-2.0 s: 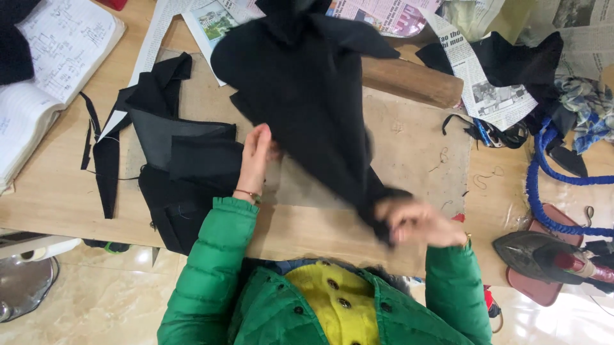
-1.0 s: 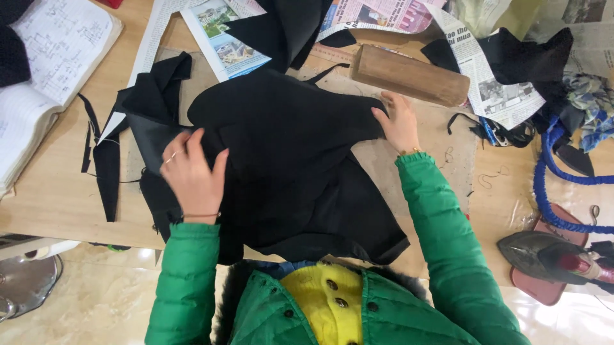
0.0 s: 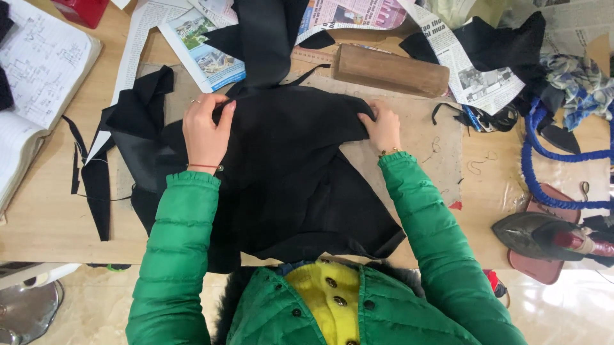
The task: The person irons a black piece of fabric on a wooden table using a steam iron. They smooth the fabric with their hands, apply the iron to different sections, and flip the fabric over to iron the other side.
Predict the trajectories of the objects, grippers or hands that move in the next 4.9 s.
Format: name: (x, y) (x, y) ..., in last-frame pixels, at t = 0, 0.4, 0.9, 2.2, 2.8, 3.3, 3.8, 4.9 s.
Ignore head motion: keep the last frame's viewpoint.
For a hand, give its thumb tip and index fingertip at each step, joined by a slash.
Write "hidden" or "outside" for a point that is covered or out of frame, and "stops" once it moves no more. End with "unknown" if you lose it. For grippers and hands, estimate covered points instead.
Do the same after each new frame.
black fabric garment: (278, 172) (278, 169) (279, 173) (271, 176) (274, 175) (274, 166) (287, 88) (281, 130)
left hand: (231, 101)/(228, 101) (247, 165)/(244, 163) (244, 199)/(245, 200) (237, 184)/(237, 179) (227, 166)/(225, 162) (207, 164)/(202, 163) (247, 153)/(246, 150) (279, 193)/(284, 190)
right hand: (361, 113)/(366, 105) (413, 150)/(411, 146) (393, 188)/(396, 189) (333, 210)/(356, 161) (310, 172)/(316, 114) (328, 124)/(321, 110) unknown

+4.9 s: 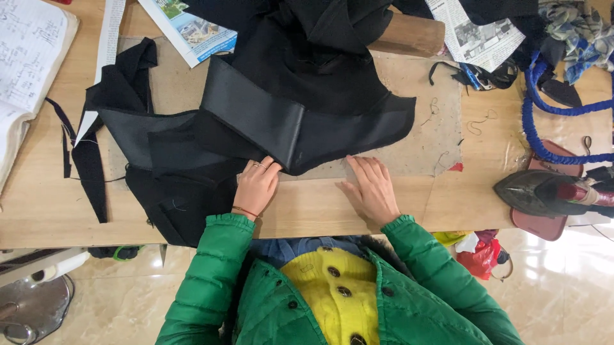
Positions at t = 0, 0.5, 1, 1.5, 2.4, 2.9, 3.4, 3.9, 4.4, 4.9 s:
left hand: (276, 170)/(280, 167) (275, 174)/(278, 168) (327, 185)/(327, 158) (336, 182)/(331, 159) (413, 202)/(414, 193) (381, 159)/(380, 140) (397, 164)/(399, 141) (406, 178)/(414, 162) (401, 162)/(399, 137) (402, 164)/(400, 138)
right hand: (337, 185)/(344, 159) (352, 175)/(361, 159) (382, 161)/(400, 138) (356, 173)/(365, 142) (414, 148)/(418, 127) (413, 147)/(421, 121) (402, 132)/(423, 107) (405, 131)/(412, 126) (464, 111)/(469, 108) (427, 102)/(432, 94)

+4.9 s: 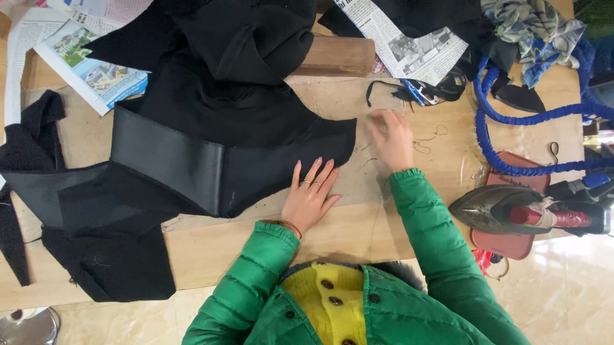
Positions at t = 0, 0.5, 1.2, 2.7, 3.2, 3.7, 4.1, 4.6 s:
black fabric garment: (200, 134) (200, 134) (200, 134) (200, 134) (200, 134) (203, 136) (205, 131) (179, 177)
left hand: (342, 195)/(338, 169) (342, 195)/(338, 170) (341, 194)/(338, 170) (323, 241)/(322, 238) (269, 258)/(270, 254) (155, 245)/(142, 231) (100, 234)/(96, 225) (76, 263)/(69, 259)
right hand: (365, 127)/(370, 118) (354, 128)/(366, 116) (364, 118)/(370, 111) (322, 195)/(321, 162) (277, 208)/(275, 178) (228, 229)/(217, 219) (221, 208)/(212, 203) (148, 298)/(139, 295)

